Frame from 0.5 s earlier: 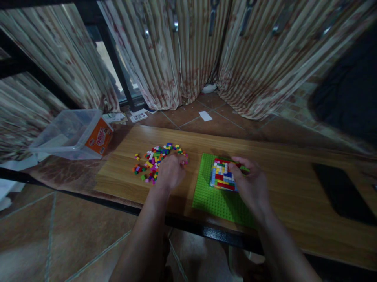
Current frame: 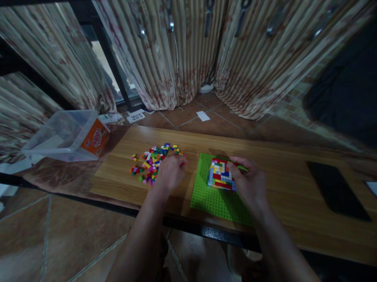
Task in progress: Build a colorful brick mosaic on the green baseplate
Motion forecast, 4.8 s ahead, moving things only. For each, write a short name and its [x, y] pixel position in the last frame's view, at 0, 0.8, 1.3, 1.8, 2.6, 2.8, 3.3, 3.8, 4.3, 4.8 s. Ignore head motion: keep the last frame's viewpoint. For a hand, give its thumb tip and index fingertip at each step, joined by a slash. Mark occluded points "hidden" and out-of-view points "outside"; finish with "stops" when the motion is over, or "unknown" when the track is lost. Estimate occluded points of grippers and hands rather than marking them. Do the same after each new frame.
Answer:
left hand: [182, 165]/[187, 166] [210, 166]/[214, 166] [209, 166]/[216, 166] unknown
right hand: [230, 163]/[228, 159] [229, 163]/[226, 159] [216, 162]/[217, 158] [214, 163]/[215, 159] [230, 160]/[229, 157] [231, 161]/[229, 157] [230, 161]/[228, 158] [231, 161]/[227, 158] [231, 161]/[227, 159] [218, 164]/[217, 160]

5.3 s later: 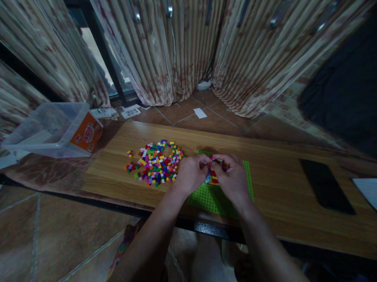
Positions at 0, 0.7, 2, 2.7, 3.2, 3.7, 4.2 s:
left hand: [207, 167]/[213, 166] [207, 167]/[213, 165] [205, 163]/[210, 168] [205, 165]/[210, 170] [178, 162]/[186, 156] [179, 161]/[183, 159] [213, 158]/[212, 156]
right hand: [214, 162]/[211, 159] [214, 163]/[211, 157] [219, 160]/[220, 153] [215, 161]/[219, 155] [218, 159]/[221, 154] [227, 159]/[228, 152] [228, 158]/[223, 154]

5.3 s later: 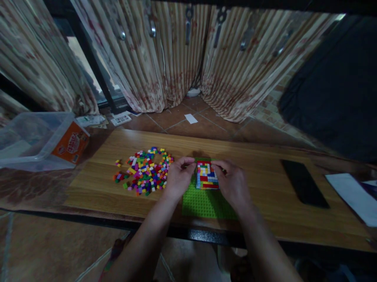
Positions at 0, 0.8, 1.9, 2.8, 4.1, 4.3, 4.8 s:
left hand: [196, 164]/[197, 162] [195, 168]/[200, 164] [197, 170]/[201, 166] [167, 167]/[171, 165] [174, 172]/[179, 164] [173, 169]/[176, 167] [196, 162]/[199, 160]
right hand: [215, 165]/[208, 165] [215, 164]/[212, 162] [210, 163]/[212, 161] [220, 160]/[221, 159] [220, 161]/[220, 161] [220, 161]/[219, 161] [212, 164]/[207, 160]

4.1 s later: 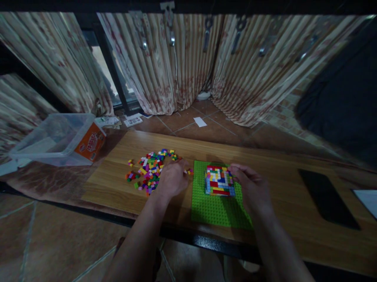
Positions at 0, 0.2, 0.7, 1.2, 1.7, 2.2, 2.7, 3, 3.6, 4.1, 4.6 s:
small yellow brick: hidden hidden [209, 165] [221, 168] [221, 171] [235, 167] [223, 172] [221, 172] [223, 169] stops
small white brick: hidden hidden [206, 166] [219, 168] [219, 170] [206, 163] [204, 165] [205, 166] [205, 167] stops
left hand: [183, 174]/[189, 167] [182, 172]/[185, 169] [208, 166]/[209, 164] [221, 168]/[220, 168] [220, 170]/[220, 172] [208, 162]/[207, 163] [206, 164]/[205, 166] [205, 165]/[206, 167] [205, 167]/[206, 168] [208, 169]/[209, 170] [209, 167]/[210, 168]
right hand: [232, 167]/[231, 166] [232, 167]/[231, 166] [224, 169]/[219, 165] [223, 170]/[219, 169] [222, 173]/[219, 171] [238, 169]/[233, 168] [226, 173]/[221, 175] [224, 172]/[220, 173] [225, 171]/[222, 170] [223, 170]/[224, 168] [226, 169]/[225, 167]

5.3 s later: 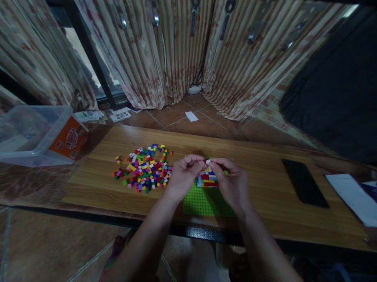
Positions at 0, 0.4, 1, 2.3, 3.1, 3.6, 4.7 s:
small white brick: [208, 161] [213, 167] [212, 167] hidden hidden hidden hidden
left hand: [206, 162]/[206, 162] [196, 160]/[196, 159] [196, 162]/[198, 161] [186, 165]/[192, 162] [164, 166]/[171, 162] [191, 163]/[193, 163] [198, 164]/[197, 167]
right hand: [211, 163]/[208, 163] [216, 167]/[213, 169] [215, 167]/[212, 166] [216, 165]/[218, 160] [217, 163]/[217, 161] [217, 164]/[214, 162] [215, 173]/[213, 172]

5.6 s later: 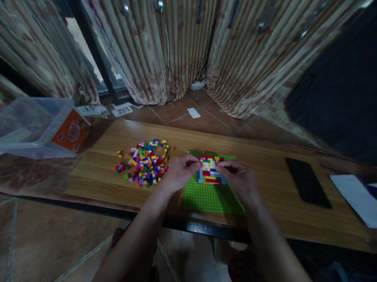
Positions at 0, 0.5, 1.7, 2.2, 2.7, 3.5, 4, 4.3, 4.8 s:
small orange brick: hidden hidden hidden [208, 162] [205, 162] [197, 156] stops
left hand: [201, 166]/[202, 167] [188, 158]/[189, 160] [188, 162]/[191, 162] [211, 166]/[211, 162] [208, 161]/[206, 158] [201, 159]/[199, 157] stops
right hand: [215, 166]/[216, 167] [216, 164]/[216, 166] [221, 161]/[218, 162] [213, 166]/[206, 160] [224, 161]/[223, 159] [223, 160]/[217, 163] [220, 160]/[210, 157] [221, 159]/[213, 156] [221, 156]/[219, 153]

